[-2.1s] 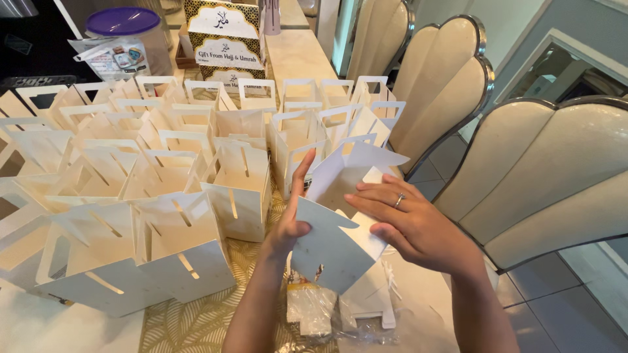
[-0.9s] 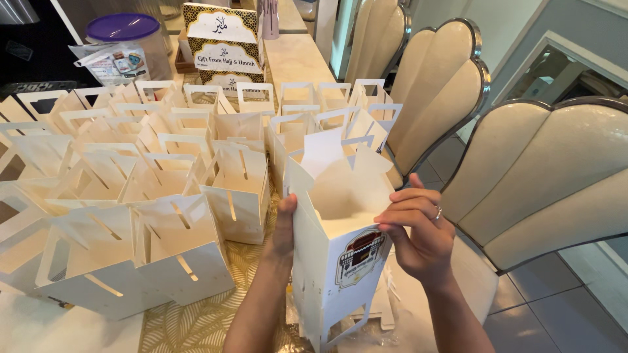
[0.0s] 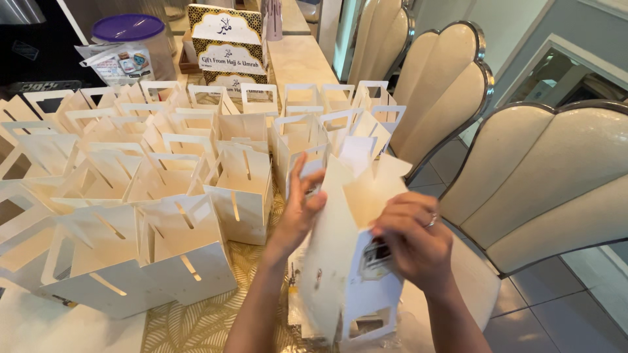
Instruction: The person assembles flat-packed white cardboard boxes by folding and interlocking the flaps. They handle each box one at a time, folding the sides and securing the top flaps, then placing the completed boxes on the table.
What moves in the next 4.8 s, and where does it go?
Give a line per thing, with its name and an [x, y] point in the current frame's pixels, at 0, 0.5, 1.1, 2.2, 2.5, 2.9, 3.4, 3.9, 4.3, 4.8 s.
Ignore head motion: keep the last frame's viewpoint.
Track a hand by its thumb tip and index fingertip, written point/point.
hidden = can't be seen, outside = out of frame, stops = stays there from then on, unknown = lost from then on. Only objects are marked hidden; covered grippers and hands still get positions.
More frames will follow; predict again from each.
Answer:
white cardboard gift box: [353, 250] [368, 193] [362, 226] [365, 185] [368, 185] [375, 190] [376, 196] [377, 198] [361, 191] [372, 196]
left hand: [316, 202]/[306, 161] [358, 245]/[323, 170] [331, 246]/[333, 167] [362, 236]/[338, 182] [362, 236]/[340, 181] [369, 240]/[349, 184] [359, 243]/[343, 186] [354, 248]/[340, 188] [356, 245]/[351, 195] [357, 256]/[376, 214]
right hand: [375, 223]/[381, 229] [366, 248]/[373, 200] [433, 234]/[433, 187] [379, 210]/[382, 199] [375, 212]/[375, 208] [367, 223]/[370, 221] [385, 215]/[390, 217] [402, 214]/[409, 220] [375, 221]/[383, 189] [400, 212]/[404, 195]

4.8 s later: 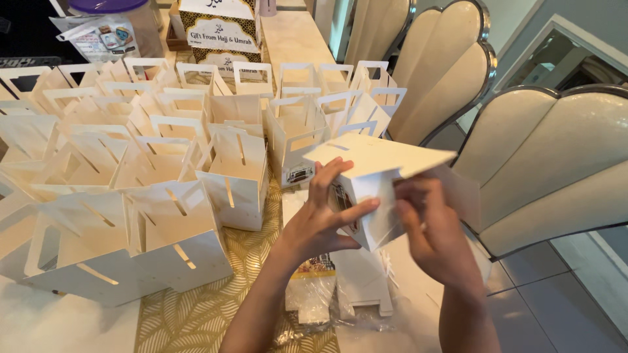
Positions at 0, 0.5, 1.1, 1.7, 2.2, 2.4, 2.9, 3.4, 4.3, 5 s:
white cardboard gift box: [371, 186] [371, 187] [374, 191] [361, 237] [349, 214] [342, 224] [346, 234] [348, 237] [366, 221] [371, 214]
left hand: [354, 248]/[375, 206] [359, 243]/[365, 199] [358, 244]/[361, 194] [317, 233]/[337, 167] [303, 188]/[330, 169] [308, 191]/[330, 174] [307, 204]/[332, 174] [291, 217]/[325, 177] [349, 271]/[363, 213] [352, 261]/[357, 203]
right hand: [400, 203]/[404, 186] [400, 210]/[407, 202] [404, 206]/[396, 195] [450, 196]/[450, 156] [389, 206]/[398, 170] [372, 226]/[383, 188] [377, 236]/[380, 223] [398, 237]/[404, 226] [410, 219]/[405, 213] [399, 221]/[401, 207]

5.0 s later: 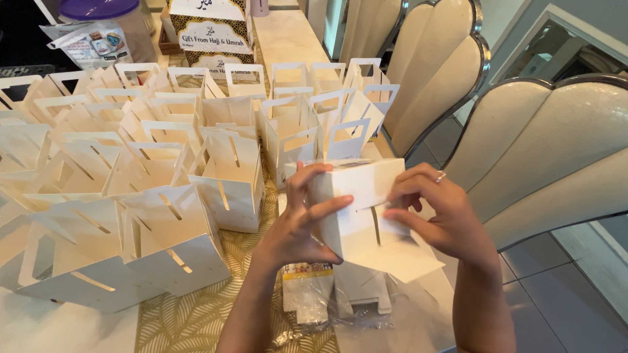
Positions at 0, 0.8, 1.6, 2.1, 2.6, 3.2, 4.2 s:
white cardboard gift box: [363, 211] [358, 195] [362, 195] [359, 201] [366, 212] [363, 212] [362, 207]
left hand: [346, 258]/[348, 200] [365, 233]/[336, 167] [359, 228]/[340, 181] [357, 241]/[346, 193] [358, 262]/[371, 202] stops
right hand: [392, 217]/[393, 202] [372, 215]/[380, 212] [387, 208]/[397, 213] [400, 206]/[411, 202] [385, 201]/[384, 191] [381, 201]/[387, 196] [402, 194]/[406, 192]

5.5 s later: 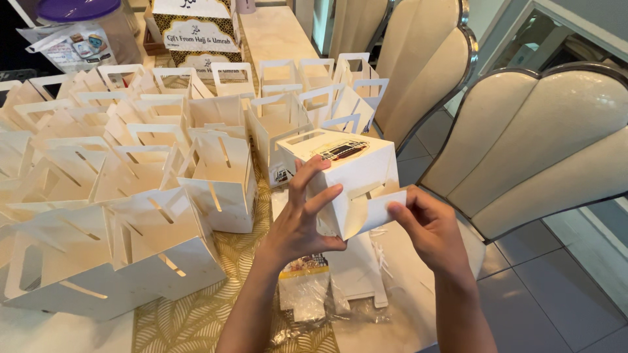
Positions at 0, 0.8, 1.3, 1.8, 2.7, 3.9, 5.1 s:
white cardboard gift box: [343, 181] [345, 175] [341, 172] [347, 178] [321, 267] [210, 250] [207, 235]
left hand: [345, 245]/[337, 191] [350, 252]/[351, 207] [351, 248]/[346, 203] [352, 253]/[343, 203] [271, 201]/[303, 197] [199, 319]/[176, 299] [367, 243]/[362, 228]
right hand: [392, 206]/[391, 207] [386, 204]/[392, 198] [379, 198]/[395, 189] [383, 207]/[400, 192] [390, 295]/[362, 198] [238, 290]/[242, 281] outside

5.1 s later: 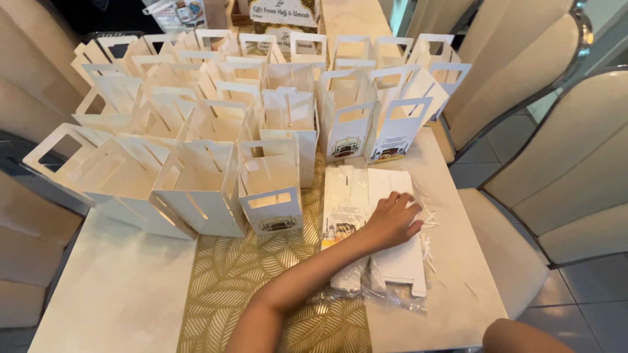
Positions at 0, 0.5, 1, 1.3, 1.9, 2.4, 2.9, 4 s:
white cardboard gift box: [371, 224] [371, 224] [371, 224] [371, 224] [371, 225] [378, 225] [400, 213] [402, 156]
left hand: [420, 226]/[417, 211] [421, 225]/[420, 200] [414, 202]/[411, 183] [408, 189]/[405, 181] [410, 176]/[410, 173] [408, 175]/[410, 167] [413, 151]/[414, 132] [401, 157]/[408, 144]

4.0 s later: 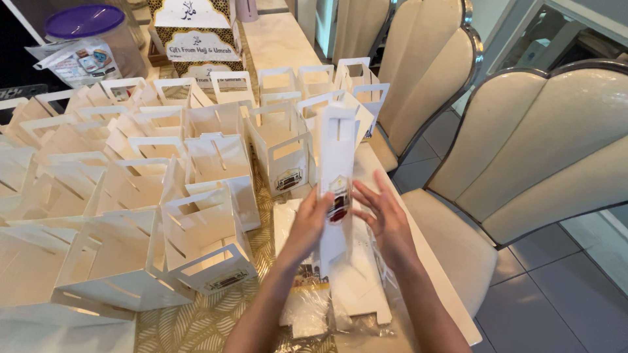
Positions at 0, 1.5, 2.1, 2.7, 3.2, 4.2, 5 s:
white cardboard gift box: [336, 191] [293, 160] [346, 168] [347, 200] [358, 194] [349, 203] [399, 180]
left hand: [333, 195]/[338, 178] [288, 178]/[318, 153] [313, 197]/[336, 188] [325, 220]/[338, 175] [335, 262]/[334, 169] [327, 276]/[295, 168] [343, 221]/[331, 159]
right hand: [385, 195]/[371, 178] [350, 182]/[350, 170] [363, 176]/[382, 156] [336, 210]/[359, 179] [354, 214]/[362, 206] [363, 239]/[367, 224] [403, 192]/[421, 190]

